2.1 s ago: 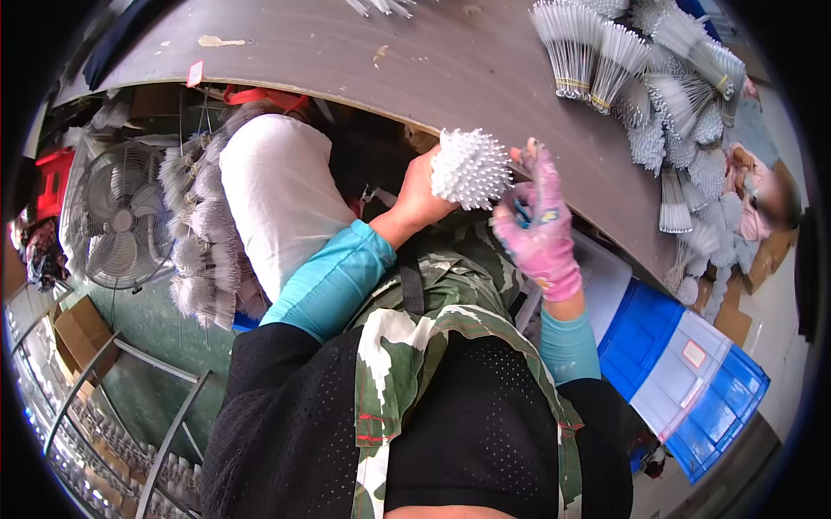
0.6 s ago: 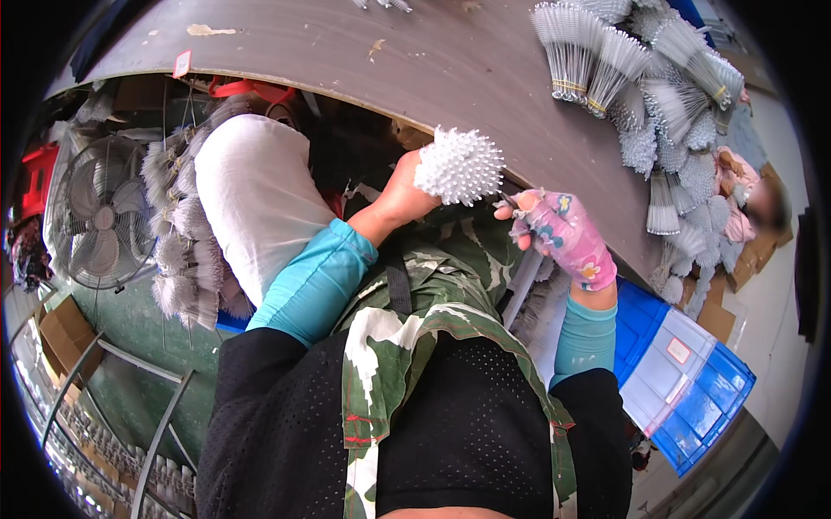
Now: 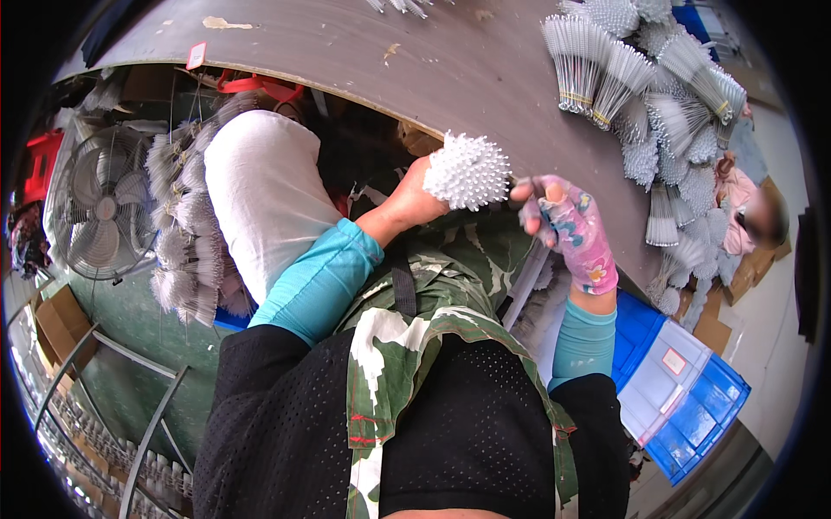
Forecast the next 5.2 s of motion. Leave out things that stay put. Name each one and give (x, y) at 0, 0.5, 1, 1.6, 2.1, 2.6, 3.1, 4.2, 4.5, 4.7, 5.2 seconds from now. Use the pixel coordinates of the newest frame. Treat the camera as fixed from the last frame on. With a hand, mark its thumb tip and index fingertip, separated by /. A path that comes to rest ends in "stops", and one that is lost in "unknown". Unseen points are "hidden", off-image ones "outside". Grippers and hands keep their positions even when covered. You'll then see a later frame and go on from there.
banded bundle of white straw brushes: (467, 173) (481, 190) (467, 160) (460, 159) (457, 153) (452, 140) (474, 117) (499, 118) (490, 119) (487, 114) (494, 132)
blue-handled thread snips: (532, 192) (529, 192) (535, 183) (542, 171) (537, 161) (529, 119) hidden hidden hidden (546, 107) (549, 106)
left hand: (474, 191)/(479, 160) (475, 227)/(490, 187) (477, 197)/(478, 165) (472, 199)/(475, 161) (473, 185)/(473, 153) (465, 175)/(468, 142) (481, 151)/(471, 110) (501, 148)/(500, 111) (501, 158)/(500, 118) (499, 158)/(496, 113) (501, 166)/(496, 120)
right hand: (539, 194)/(520, 193) (503, 229)/(497, 146) (495, 188)/(514, 152) (507, 170)/(524, 158) (517, 158)/(522, 138) (499, 122)/(494, 116) (518, 105)/(514, 97) (547, 97)/(541, 90) (535, 104)/(530, 96) (526, 108)/(523, 99) (532, 118)/(525, 95)

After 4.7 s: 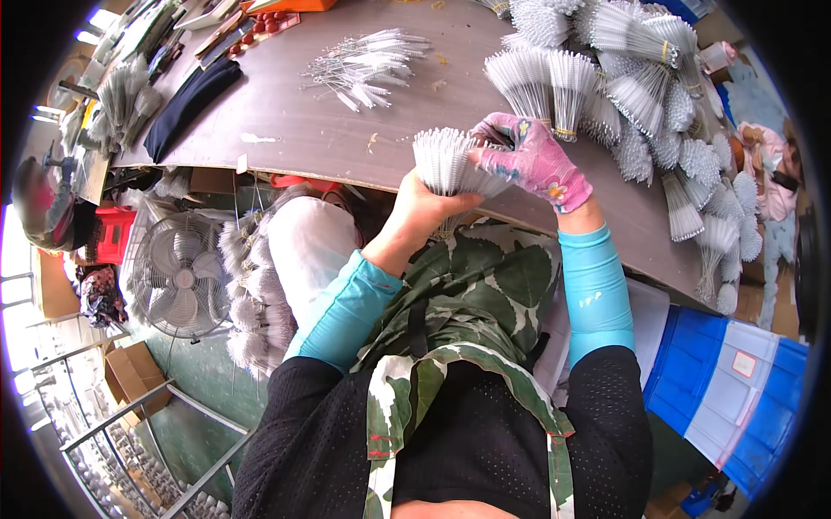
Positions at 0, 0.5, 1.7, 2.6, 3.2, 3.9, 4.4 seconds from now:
banded bundle of white straw brushes: (454, 169) (461, 181) (507, 185) (512, 195) (515, 201) (515, 201) (520, 206)
blue-handled thread snips: (496, 144) (498, 143) (544, 137) hidden hidden hidden hidden
left hand: (477, 202)/(469, 165) (471, 207)/(468, 171) (518, 200)/(518, 170) (526, 212)/(524, 180) (518, 221)/(524, 189) (507, 219)/(521, 198) (505, 219)/(526, 198)
right hand: (477, 153)/(478, 146) (484, 159)/(478, 141) (517, 154)/(520, 140) (513, 164)/(524, 155) (521, 165)/(515, 146) (517, 170)/(517, 157) (509, 159)/(512, 145)

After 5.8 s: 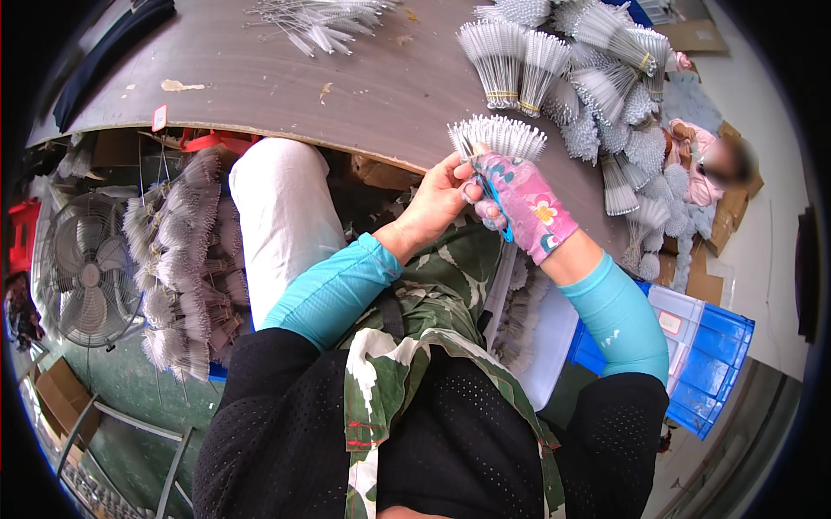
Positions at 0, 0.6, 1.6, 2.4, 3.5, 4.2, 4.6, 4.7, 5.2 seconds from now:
banded bundle of white straw brushes: (495, 145) (473, 157) (393, 154) (394, 157) (422, 174) (433, 170) (433, 178) (440, 181) (456, 198)
blue-handled thread snips: (495, 201) (533, 89) hidden hidden hidden hidden (494, 150) (506, 133) (498, 136)
left hand: (485, 189)/(487, 154) (463, 171)/(471, 149) (366, 180)/(383, 175) (382, 174)/(416, 179) (439, 207)/(431, 174) (426, 190)/(439, 175) (421, 185)/(431, 176) (423, 186)/(439, 181) unknown
right hand: (477, 145)/(463, 175) (497, 93)/(495, 78) (407, 112)/(394, 111) (424, 96)/(412, 90) (481, 171)/(483, 154) (466, 123)/(464, 118) (471, 161)/(462, 140) (477, 147)/(472, 138) (473, 158)/(460, 144)

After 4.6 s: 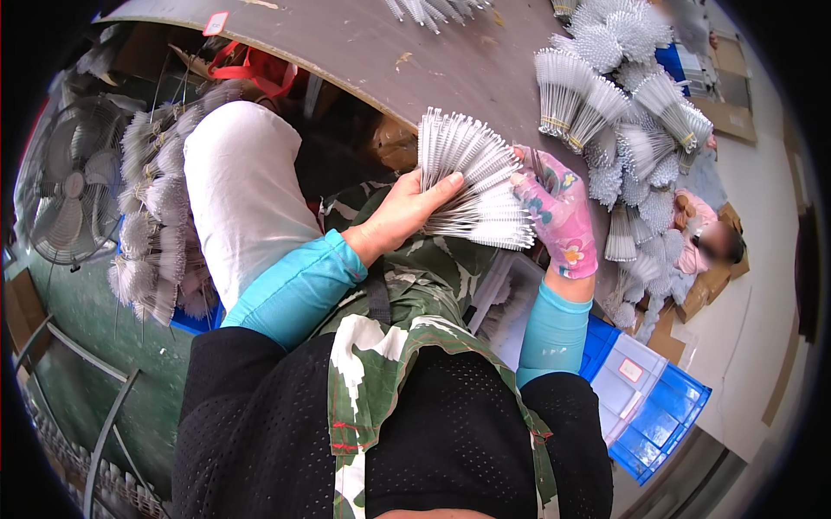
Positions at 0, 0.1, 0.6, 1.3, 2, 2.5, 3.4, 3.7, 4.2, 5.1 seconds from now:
banded bundle of white straw brushes: (474, 179) (480, 183) (491, 204) (525, 163) (469, 185) (457, 191) (449, 194) (450, 194) (483, 207) (509, 206)
blue-handled thread snips: (541, 173) (557, 161) (548, 160) (543, 155) (537, 148) (521, 170) (527, 206) (528, 210) (535, 182) (560, 236)
right hand: (519, 175)/(513, 153) (529, 165)/(522, 154) (520, 173)/(509, 155) (578, 123)/(571, 109) (519, 144)/(500, 132) (504, 168)/(489, 151) (506, 210)/(505, 182) (508, 214)/(505, 189) (504, 202)/(512, 160) (561, 232)/(544, 208)

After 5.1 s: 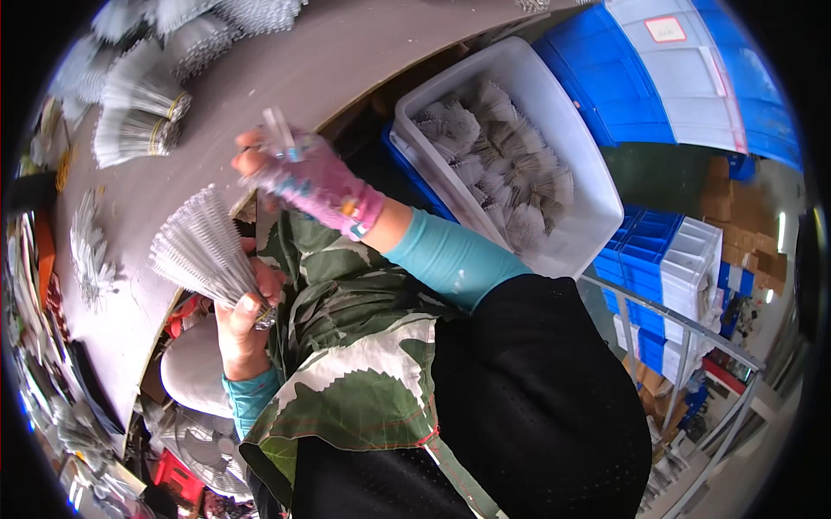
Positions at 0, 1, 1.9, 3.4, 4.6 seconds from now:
banded bundle of white straw brushes: (210, 253) (506, 151) (526, 244) (500, 169) hidden
left hand: (253, 298)/(252, 243) (352, 232)/(336, 188) (333, 236)/(324, 202) (304, 267)/(287, 242) (293, 238)/(282, 220)
right hand: (240, 180)/(244, 159) (497, 173)/(502, 150) (530, 247)/(526, 248) (497, 192)/(494, 179) (199, 82)/(216, 62)

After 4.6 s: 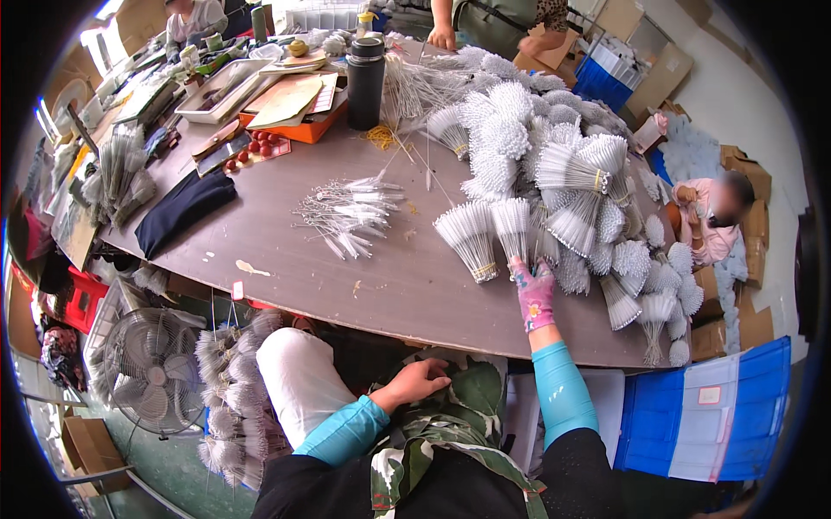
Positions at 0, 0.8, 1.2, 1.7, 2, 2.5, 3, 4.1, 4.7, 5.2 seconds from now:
banded bundle of white straw brushes: (513, 230) (401, 310) (352, 291) (339, 286) (343, 287) (342, 287) (342, 283) (327, 265) (334, 254) (340, 264)
single white straw brush: (428, 174) (428, 174) (428, 174) (450, 190) (462, 199) (442, 172) (389, 176) (497, 61) hidden hidden
left hand: (447, 382)/(444, 364) (426, 329)/(427, 311) (370, 303)/(380, 302) (368, 306)/(376, 307) (371, 310)/(380, 310) (369, 307)/(381, 309) (368, 307)/(379, 309) (362, 298)/(375, 301) (363, 296)/(375, 299) (371, 301)/(381, 303)
right hand: (515, 258)/(523, 255) (425, 354)/(434, 318) (439, 203)/(443, 203) (434, 174)/(449, 175) (436, 165)/(441, 174) (427, 133)/(425, 130) (404, 159)/(387, 154) (483, 68)/(483, 70) (417, 124)/(434, 128) (438, 126)/(443, 126)

